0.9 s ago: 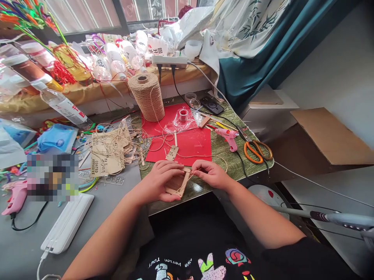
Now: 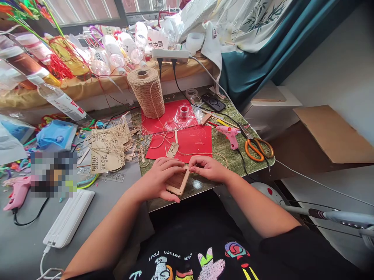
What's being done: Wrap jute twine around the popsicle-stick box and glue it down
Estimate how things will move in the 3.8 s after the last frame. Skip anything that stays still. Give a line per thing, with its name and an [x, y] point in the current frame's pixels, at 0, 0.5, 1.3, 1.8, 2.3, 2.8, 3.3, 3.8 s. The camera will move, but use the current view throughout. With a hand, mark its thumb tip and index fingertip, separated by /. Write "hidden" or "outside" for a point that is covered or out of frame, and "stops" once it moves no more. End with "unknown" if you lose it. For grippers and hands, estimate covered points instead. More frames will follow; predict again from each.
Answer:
popsicle-stick box: [178, 180] [179, 179] [180, 180] [180, 180] [180, 180] [173, 172] stops
jute twine strand: [190, 169] [190, 169] [192, 167] [192, 167] [193, 167] [203, 169] stops
left hand: [180, 202]/[186, 170] [185, 197]/[188, 168] [184, 194]/[192, 170] [185, 195]/[195, 170] [186, 198]/[195, 169] [181, 187]/[182, 161] stops
right hand: [191, 170]/[191, 171] [191, 169]/[190, 171] [191, 165]/[192, 163] [191, 165]/[192, 162] [196, 163]/[195, 161] [236, 146]/[249, 135] [223, 140]/[228, 132] [223, 138]/[223, 136]

